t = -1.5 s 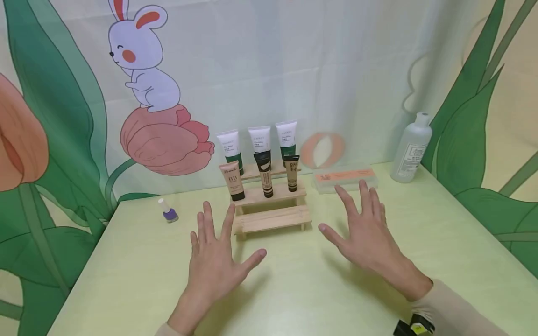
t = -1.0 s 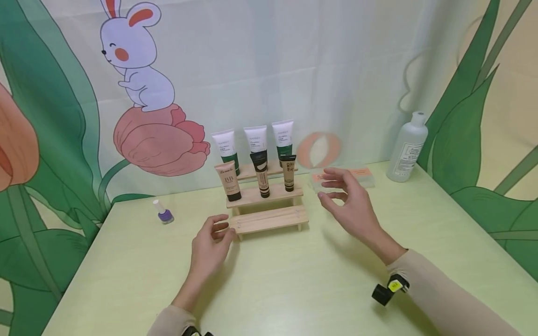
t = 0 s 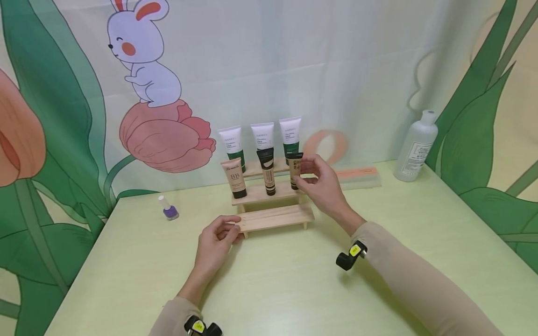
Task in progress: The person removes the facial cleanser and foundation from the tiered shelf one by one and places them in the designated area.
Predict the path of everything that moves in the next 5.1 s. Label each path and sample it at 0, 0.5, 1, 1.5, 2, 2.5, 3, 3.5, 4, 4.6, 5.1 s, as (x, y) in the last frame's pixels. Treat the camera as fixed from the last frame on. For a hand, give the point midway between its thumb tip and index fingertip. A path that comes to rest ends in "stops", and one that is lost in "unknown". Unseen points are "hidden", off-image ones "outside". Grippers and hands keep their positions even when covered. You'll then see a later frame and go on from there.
gold foundation tube with black cap: (295, 170) (304, 168) (342, 157) (378, 156) (406, 162) (418, 185) (416, 200) (409, 202) (408, 204) (418, 204) (420, 211)
right hand: (294, 169) (301, 167) (336, 158) (369, 156) (394, 161) (407, 181) (406, 193) (400, 199) (398, 200) (413, 194) (415, 186)

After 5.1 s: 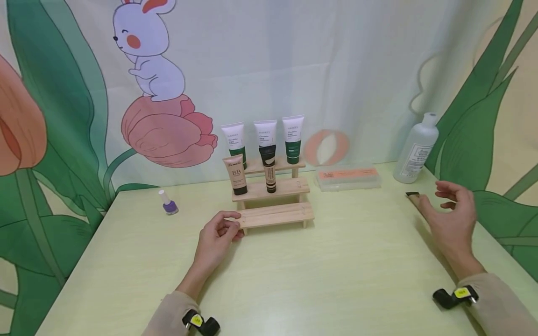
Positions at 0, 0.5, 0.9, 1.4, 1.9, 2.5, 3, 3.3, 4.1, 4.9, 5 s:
black and beige foundation tube: (269, 170) (269, 170) (269, 170) (269, 170) (270, 169) (275, 167) (296, 161) (317, 156) (378, 151) (386, 186) (386, 191)
right hand: (415, 188) (366, 172) (315, 166) (279, 168) (270, 170) (274, 168) (293, 162) (313, 159) (368, 153) (377, 184) (377, 189)

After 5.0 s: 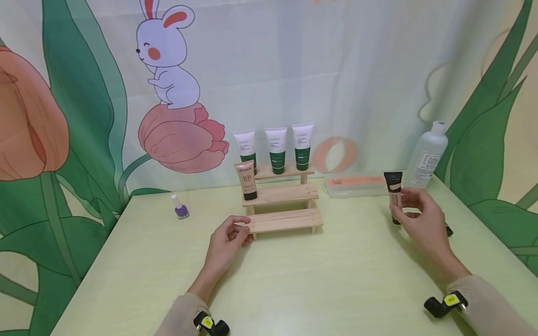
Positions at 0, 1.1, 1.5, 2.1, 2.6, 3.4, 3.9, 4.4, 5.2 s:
black and beige foundation tube: (395, 197) (395, 213) (395, 217) stops
pink BB cream tube: (247, 180) (247, 180) (247, 180) (247, 180) (247, 180) (247, 180) (247, 180) (247, 180) (266, 176)
right hand: (386, 195) (387, 211) (385, 210) (389, 205) (382, 197) (279, 180) (258, 177) (250, 176) (267, 172)

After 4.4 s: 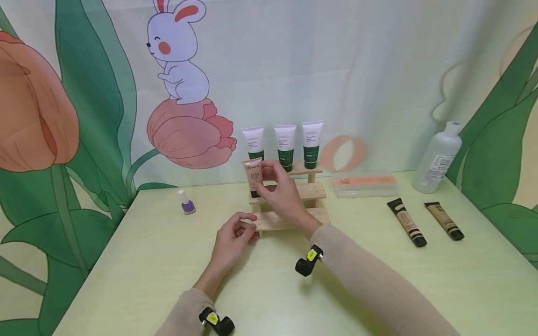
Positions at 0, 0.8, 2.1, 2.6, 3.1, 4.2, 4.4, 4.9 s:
pink BB cream tube: (254, 177) (273, 174) (373, 172) (378, 174) (380, 194) (365, 223) (362, 226) (367, 227)
right hand: (258, 174) (274, 170) (365, 166) (371, 169) (372, 187) (357, 210) (357, 211) (364, 205)

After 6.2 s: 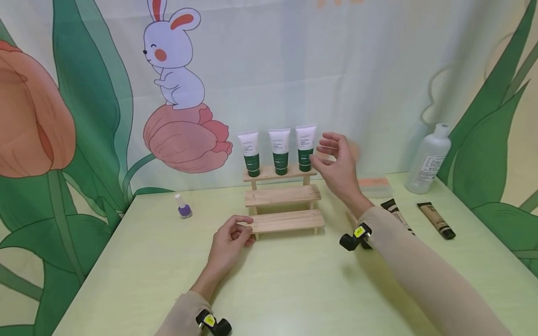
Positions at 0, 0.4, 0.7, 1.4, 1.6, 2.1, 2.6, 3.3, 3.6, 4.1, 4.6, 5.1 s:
white and green facial cleanser tube: (305, 147) (305, 147) (305, 147) (305, 147) (307, 147) (329, 152) (362, 160) (414, 178) (440, 186) (474, 212) (485, 248) (481, 262)
right hand: (313, 148) (306, 149) (304, 150) (303, 150) (304, 151) (324, 154) (354, 161) (403, 177) (427, 186) (457, 209) (470, 240) (468, 257)

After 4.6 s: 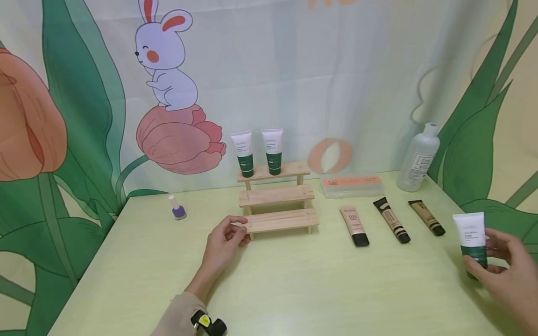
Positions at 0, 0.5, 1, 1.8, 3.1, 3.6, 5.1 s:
white and green facial cleanser tube: (472, 244) (469, 258) (463, 265) (464, 271) stops
right hand: (459, 236) (457, 253) (451, 258) (464, 242) (331, 162) (291, 152) (273, 153)

